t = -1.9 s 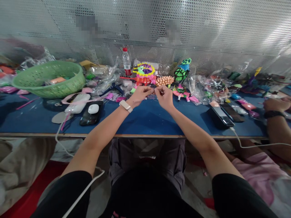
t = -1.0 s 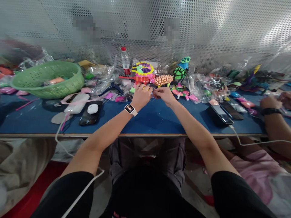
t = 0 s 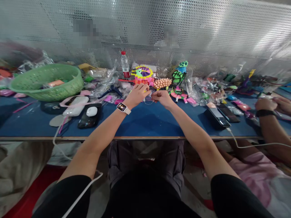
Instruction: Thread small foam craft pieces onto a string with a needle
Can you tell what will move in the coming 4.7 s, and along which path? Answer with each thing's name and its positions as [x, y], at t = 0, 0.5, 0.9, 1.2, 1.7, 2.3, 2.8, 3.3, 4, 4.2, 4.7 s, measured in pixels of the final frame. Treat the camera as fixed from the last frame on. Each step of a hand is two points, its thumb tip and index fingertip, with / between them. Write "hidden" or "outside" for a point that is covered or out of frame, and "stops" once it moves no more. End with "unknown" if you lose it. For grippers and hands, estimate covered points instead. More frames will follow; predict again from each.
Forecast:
left hand: [147, 93]/[150, 94] [148, 97]/[147, 97] [149, 102]/[145, 104] [148, 88]/[147, 86] [150, 91]/[149, 93] [153, 96]/[149, 98] [151, 97]/[151, 96] [152, 94]/[150, 97] [149, 92]/[149, 94] [150, 92]/[149, 96] [147, 91]/[149, 94]
right hand: [148, 98]/[152, 97] [149, 102]/[150, 101] [149, 104]/[149, 104] [150, 95]/[151, 95] [152, 96]/[151, 96] [149, 97]/[151, 98] [150, 93]/[153, 96] [149, 94]/[154, 97] [151, 93]/[151, 94] [150, 94]/[151, 95] [154, 92]/[153, 95]

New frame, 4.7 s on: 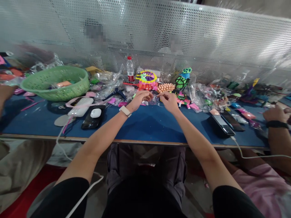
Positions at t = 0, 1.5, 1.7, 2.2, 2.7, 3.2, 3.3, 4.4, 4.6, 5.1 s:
left hand: [150, 94]/[152, 97] [155, 97]/[155, 97] [155, 97]/[155, 99] [157, 99]/[153, 100] [155, 101]/[155, 100] [154, 101]/[157, 101] [154, 100]/[156, 102] stops

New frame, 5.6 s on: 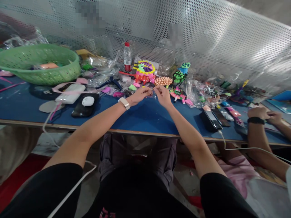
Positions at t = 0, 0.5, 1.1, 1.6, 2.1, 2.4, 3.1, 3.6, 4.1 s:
left hand: [155, 92]/[149, 96] [152, 94]/[150, 95] [148, 92]/[152, 94] [148, 96]/[149, 99] [153, 97]/[152, 97] [154, 95]/[152, 95] [155, 89]/[152, 90] [152, 90]/[151, 92] [152, 92]/[150, 94]

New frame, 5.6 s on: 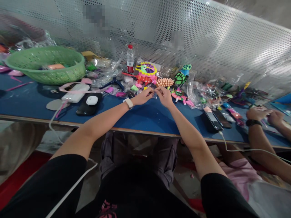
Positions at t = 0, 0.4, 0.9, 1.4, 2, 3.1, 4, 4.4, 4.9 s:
left hand: [155, 94]/[151, 96] [155, 93]/[152, 96] [155, 96]/[152, 97] [155, 96]/[151, 97] [156, 89]/[152, 93] [152, 82]/[149, 92] [156, 88]/[149, 97] [156, 89]/[149, 97] [156, 91]/[149, 97]

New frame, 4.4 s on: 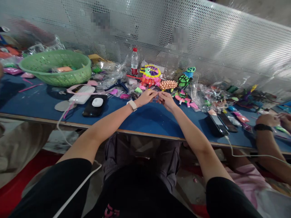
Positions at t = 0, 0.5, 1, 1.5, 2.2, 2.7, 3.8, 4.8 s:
left hand: [161, 91]/[153, 98] [160, 93]/[153, 99] [159, 94]/[156, 94] [158, 93]/[157, 95] [156, 94]/[156, 95] [156, 94]/[156, 95] [155, 94]/[157, 96] [159, 90]/[159, 92]

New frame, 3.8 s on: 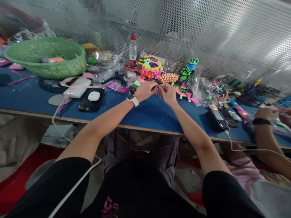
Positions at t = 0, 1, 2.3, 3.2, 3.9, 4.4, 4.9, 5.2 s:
thin clear string: [157, 95] [158, 91] [158, 87] [156, 90] [156, 94] stops
left hand: [155, 88]/[156, 90] [159, 83]/[159, 86] [157, 79]/[156, 89] [153, 72]/[153, 88] [154, 95]/[152, 97] [154, 96]/[153, 96] [155, 91]/[151, 96] [156, 91]/[151, 96]
right hand: [156, 85]/[158, 89] [157, 84]/[159, 86] [158, 82]/[159, 85] [156, 85]/[159, 88] [156, 89]/[158, 91] [158, 90]/[158, 90] [157, 94]/[159, 94] [155, 95]/[158, 95]

